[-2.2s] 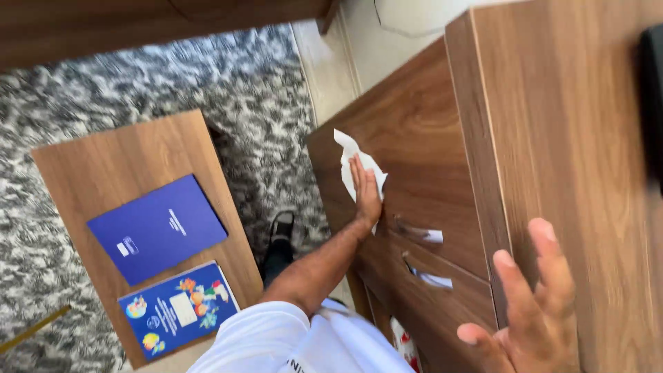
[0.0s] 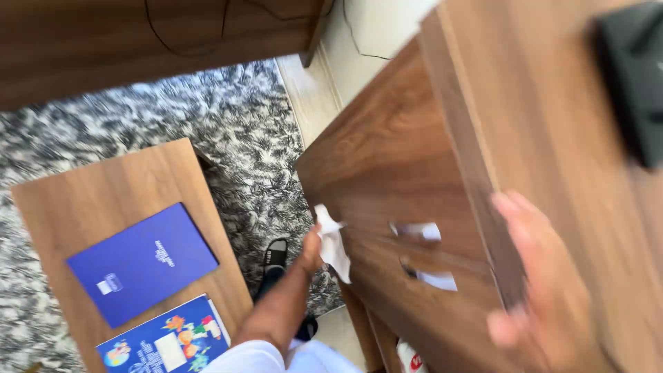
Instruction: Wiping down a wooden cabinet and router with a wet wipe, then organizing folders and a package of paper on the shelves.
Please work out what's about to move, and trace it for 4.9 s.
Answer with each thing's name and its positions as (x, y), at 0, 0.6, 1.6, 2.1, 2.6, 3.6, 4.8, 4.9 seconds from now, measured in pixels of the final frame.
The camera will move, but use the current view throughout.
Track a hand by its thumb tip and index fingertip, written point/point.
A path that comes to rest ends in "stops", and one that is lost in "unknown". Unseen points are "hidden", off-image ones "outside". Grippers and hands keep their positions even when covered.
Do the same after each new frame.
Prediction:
white wet wipe: (333, 242) (383, 340) outside outside outside outside (161, 339) (161, 339)
left hand: (317, 221)/(331, 221) outside/(371, 364) outside outside outside outside outside outside
right hand: (515, 299)/(525, 228) outside outside outside outside outside outside outside

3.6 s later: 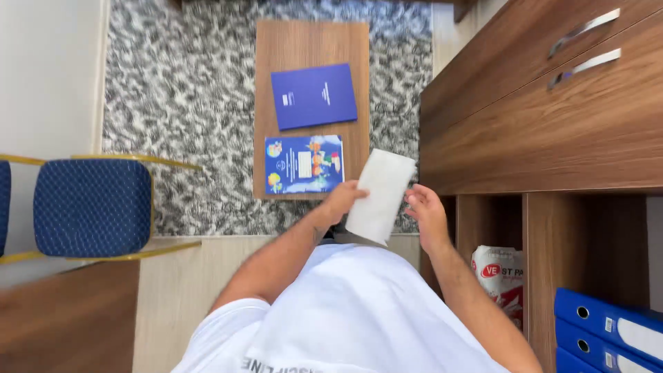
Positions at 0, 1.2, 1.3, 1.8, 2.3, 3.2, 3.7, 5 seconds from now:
white wet wipe: (380, 195) (310, 159) stops
left hand: (369, 199)/(373, 195) (340, 190)/(337, 192) (364, 186)/(370, 195) (479, 196)/(490, 171) (568, 241)/(591, 201) outside outside outside
right hand: (414, 204)/(412, 194) (352, 213)/(352, 202) (352, 218)/(354, 208) (471, 212)/(483, 191) (543, 244)/(554, 225) outside outside (648, 217)/(658, 219)

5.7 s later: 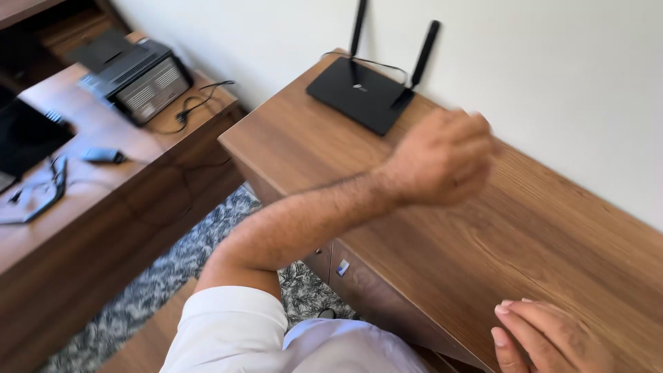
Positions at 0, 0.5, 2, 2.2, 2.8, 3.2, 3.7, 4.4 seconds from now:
left hand: (489, 166)/(493, 154) outside outside outside outside outside outside outside

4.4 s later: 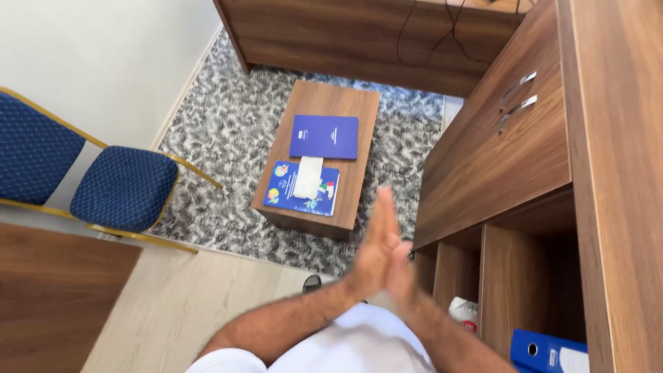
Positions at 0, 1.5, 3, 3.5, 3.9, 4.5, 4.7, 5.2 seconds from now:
left hand: (387, 232)/(379, 195) (337, 204)/(348, 200) (324, 199)/(349, 208) (337, 190)/(359, 200) (379, 171)/(397, 185) (433, 161)/(446, 171) (452, 159)/(460, 166) (481, 132)/(488, 142)
right hand: (403, 254)/(385, 207) (377, 253)/(355, 231) (349, 214)/(332, 218) (379, 209)/(352, 209) (421, 185)/(390, 188) (452, 183)/(421, 188) (471, 176)/(453, 168) (482, 148)/(477, 140)

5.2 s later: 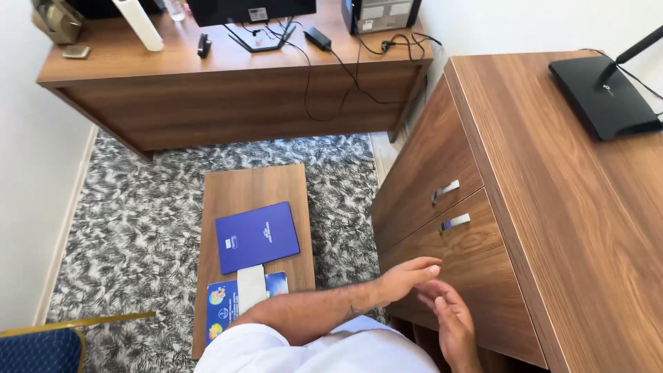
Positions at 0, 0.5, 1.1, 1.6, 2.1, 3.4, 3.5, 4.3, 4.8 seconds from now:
left hand: (432, 268)/(441, 267) (436, 267)/(448, 271) (446, 336)/(459, 342) (436, 354)/(447, 354) outside outside outside outside outside
right hand: (441, 295)/(431, 276) (433, 304)/(423, 292) outside/(445, 358) outside outside outside outside outside outside

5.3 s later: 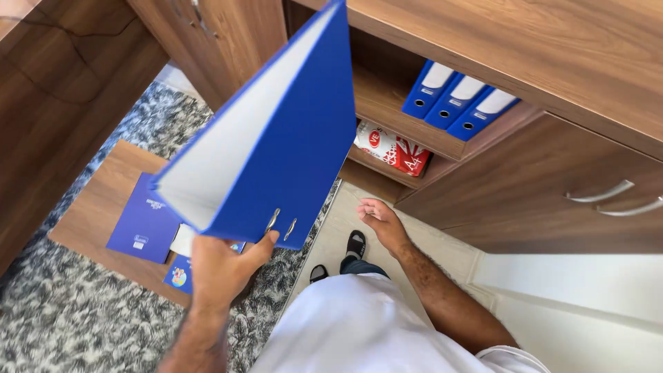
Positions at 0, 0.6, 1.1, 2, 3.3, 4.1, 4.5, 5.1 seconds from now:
blue lever arch binder: (271, 140) outside outside outside outside hidden hidden hidden
blue lever arch binder: (429, 88) (429, 88) (429, 88) (429, 88) (429, 88) (408, 114) (399, 116) (382, 119)
left hand: (275, 232)/(248, 206) outside outside outside (494, 168)/(489, 153) (407, 104)/(407, 94) (426, 104)/(418, 94) (394, 173)/(366, 153)
right hand: (363, 216)/(361, 203) (476, 265)/(475, 250) (607, 330)/(620, 312) (608, 328)/(613, 316) (521, 236)/(528, 214) (455, 184)/(462, 166) (454, 189)/(462, 172) (473, 230)/(475, 208)

